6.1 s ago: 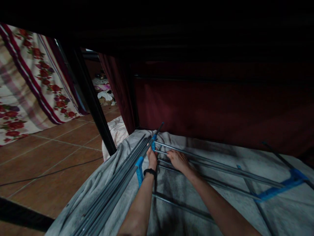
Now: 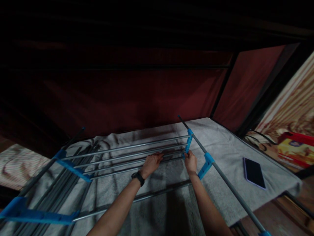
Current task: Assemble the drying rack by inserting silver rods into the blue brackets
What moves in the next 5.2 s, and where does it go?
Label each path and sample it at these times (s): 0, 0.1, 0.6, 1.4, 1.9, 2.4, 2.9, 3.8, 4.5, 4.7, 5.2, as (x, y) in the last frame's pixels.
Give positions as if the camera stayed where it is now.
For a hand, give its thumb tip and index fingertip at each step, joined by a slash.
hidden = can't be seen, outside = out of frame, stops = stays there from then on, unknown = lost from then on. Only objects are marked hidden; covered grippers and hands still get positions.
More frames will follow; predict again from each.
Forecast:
left hand: (162, 158)/(164, 156) (162, 158)/(164, 156) (162, 158)/(164, 156) (162, 157)/(164, 156) (162, 157)/(163, 157) (162, 158)/(164, 157) (162, 158)/(164, 157) (163, 157)/(164, 158) (161, 166)/(164, 162) (162, 164)/(164, 162) (162, 164)/(164, 161)
right hand: (187, 155)/(185, 151) (186, 154)/(184, 151) (186, 154)/(184, 151) (186, 154)/(184, 151) (186, 153)/(184, 151) (186, 154)/(184, 151) (186, 154)/(184, 151) (186, 154)/(184, 152) (186, 161)/(183, 155) stops

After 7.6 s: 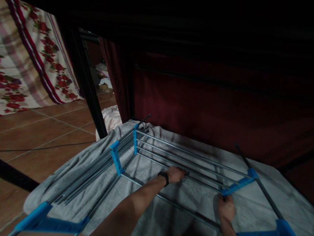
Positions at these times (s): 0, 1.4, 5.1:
drying rack frame with blue brackets: (173, 165) (181, 163) (181, 161)
left hand: (183, 177)/(183, 177) (131, 157)/(132, 156) unknown
right hand: (221, 195)/(221, 196) (228, 189)/(226, 190) (187, 213)/(183, 202)

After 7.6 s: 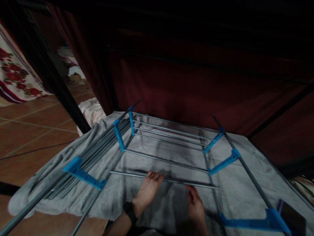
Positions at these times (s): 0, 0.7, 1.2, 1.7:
left hand: (158, 181)/(164, 181) (149, 181)/(159, 173) (122, 196)/(123, 184) (124, 197)/(126, 182)
right hand: (189, 193)/(186, 187) (192, 191)/(193, 184) unknown

